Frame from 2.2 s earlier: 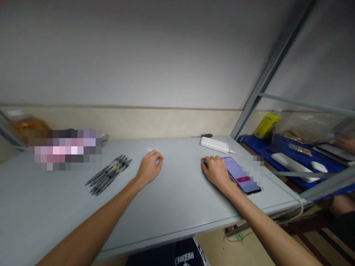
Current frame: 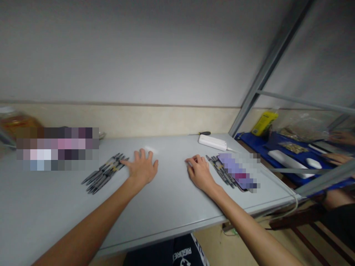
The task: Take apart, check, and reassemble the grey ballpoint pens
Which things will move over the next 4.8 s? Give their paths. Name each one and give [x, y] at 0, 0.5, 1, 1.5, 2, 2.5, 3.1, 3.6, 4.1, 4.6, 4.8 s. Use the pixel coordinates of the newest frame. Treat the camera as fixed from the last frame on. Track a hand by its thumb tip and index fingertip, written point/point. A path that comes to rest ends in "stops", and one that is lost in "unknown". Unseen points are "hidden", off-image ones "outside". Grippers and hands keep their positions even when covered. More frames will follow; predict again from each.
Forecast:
grey ballpoint pen: [117, 168] [123, 169] [136, 168] [157, 167] [170, 160] [176, 164] [176, 170] [174, 170] [178, 165] [178, 163] [178, 162]
left hand: [156, 159]/[151, 155] [151, 162]/[154, 158] [152, 166]/[165, 162] [167, 175]/[179, 170] [167, 162]/[168, 161] [172, 168]/[177, 164] [171, 171]/[170, 173] [174, 171]/[170, 178] [176, 165]/[172, 172] [175, 164]/[175, 164] [174, 162]/[173, 165]
right hand: [189, 166]/[186, 162] [190, 166]/[186, 162] [189, 166]/[185, 162] [174, 168]/[176, 169] [183, 155]/[182, 159] [180, 164]/[181, 166] [178, 164]/[180, 169] [178, 164]/[178, 167] [182, 160]/[184, 165] stops

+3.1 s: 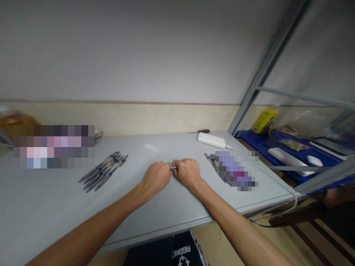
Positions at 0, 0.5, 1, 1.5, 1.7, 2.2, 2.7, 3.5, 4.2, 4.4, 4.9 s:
grey ballpoint pen: [173, 168] [171, 168] [175, 163] [174, 161] [175, 160] [171, 155] [172, 154] [172, 153] stops
left hand: [168, 169]/[167, 171] [171, 169]/[167, 176] [172, 163]/[169, 170] [171, 162]/[171, 162] [170, 160]/[170, 163] [162, 150]/[161, 154] [164, 152]/[162, 152] [163, 152]/[161, 152] [162, 150]/[161, 154] [161, 148]/[158, 158] [157, 147]/[156, 158]
right hand: [175, 162]/[177, 167] [175, 162]/[175, 165] [179, 158]/[181, 163] [180, 158]/[183, 162] [181, 157]/[184, 163] [177, 158]/[179, 159] [181, 155]/[181, 157] [182, 154]/[182, 153] [183, 155]/[184, 152] [182, 155]/[184, 153] [185, 154]/[186, 151]

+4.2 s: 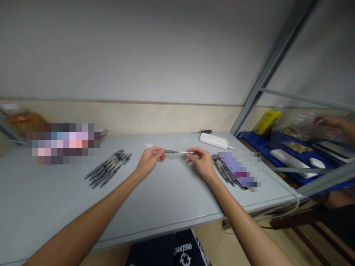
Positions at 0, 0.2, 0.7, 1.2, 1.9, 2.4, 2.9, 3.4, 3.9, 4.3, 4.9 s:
left hand: [165, 149]/[164, 153] [165, 147]/[162, 157] [161, 146]/[159, 156] [159, 144]/[158, 155] [159, 144]/[158, 155] [164, 148]/[161, 158] [166, 151]/[164, 152] [166, 150]/[163, 151] stops
right hand: [186, 154]/[187, 152] [186, 155]/[187, 152] [188, 153]/[189, 150] [195, 150]/[195, 147] [194, 150]/[195, 148] [185, 156]/[186, 153] [189, 150]/[186, 148] [186, 152]/[185, 154] [183, 156]/[183, 157] [185, 153]/[185, 151] [185, 154]/[185, 153]

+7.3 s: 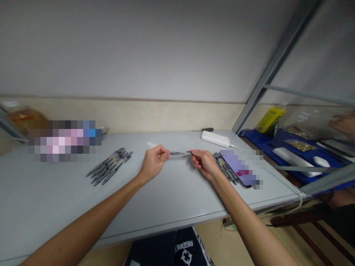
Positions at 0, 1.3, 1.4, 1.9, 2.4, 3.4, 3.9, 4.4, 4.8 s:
grey ballpoint pen: [179, 153] [201, 155] [202, 153] [201, 153] [199, 153] [194, 161] [194, 161] [208, 159] [212, 158]
left hand: [169, 153]/[168, 156] [172, 157]/[171, 161] [171, 157]/[170, 162] [165, 158]/[162, 163] [162, 156]/[159, 160] [163, 155]/[161, 159] stops
right hand: [191, 153]/[191, 153] [208, 131]/[208, 143] [209, 131]/[210, 142] [209, 131]/[212, 142] [210, 130]/[211, 143] [189, 146]/[190, 142] [194, 160]/[190, 156] [207, 158]/[207, 158] [208, 157]/[210, 154]

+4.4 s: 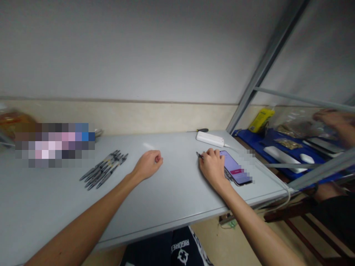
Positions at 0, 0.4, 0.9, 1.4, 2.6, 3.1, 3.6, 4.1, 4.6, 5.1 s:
grey ballpoint pen: [112, 171] [112, 171] [112, 171] [112, 171] [113, 170] [153, 155] [162, 157] [177, 159] [175, 157] [168, 177]
left hand: [161, 158]/[159, 163] [161, 158]/[159, 163] [160, 159]/[159, 163] [161, 159]/[159, 163] [150, 155]/[148, 153] [162, 162]/[170, 157] [162, 159]/[166, 159] [168, 160]/[171, 158] [170, 159]/[175, 156] [172, 163]/[165, 169]
right hand: [202, 158]/[202, 158] [203, 157]/[205, 154] [203, 157]/[205, 155] [204, 156]/[205, 156] [190, 164]/[189, 161] [190, 164]/[188, 161] [187, 164]/[186, 161] [182, 162]/[181, 163] [181, 161]/[183, 167] [163, 193]/[176, 191]

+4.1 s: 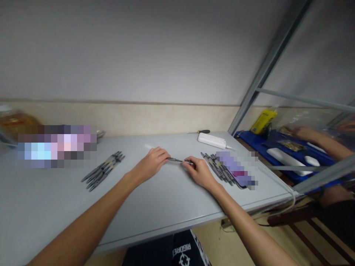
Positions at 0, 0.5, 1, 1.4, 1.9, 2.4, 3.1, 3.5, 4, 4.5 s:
grey ballpoint pen: [179, 160] [177, 159] [170, 180] [176, 167] [174, 167] [176, 164] [173, 160] [175, 158] [176, 156] [175, 155]
left hand: [169, 162]/[172, 159] [172, 161]/[176, 157] [174, 165]/[166, 171] [172, 164]/[169, 168] [169, 169]/[166, 175] [173, 166]/[169, 169] [169, 158]/[167, 158] [168, 155]/[164, 156] [168, 155]/[164, 156] [166, 153]/[161, 155]
right hand: [183, 164]/[182, 165] [183, 163]/[184, 169] [164, 195]/[177, 193] [182, 167]/[182, 171] [180, 164]/[180, 167] [179, 165]/[181, 165] [180, 163]/[179, 163] [181, 161]/[182, 163] [183, 158]/[184, 157] [186, 154]/[185, 157]

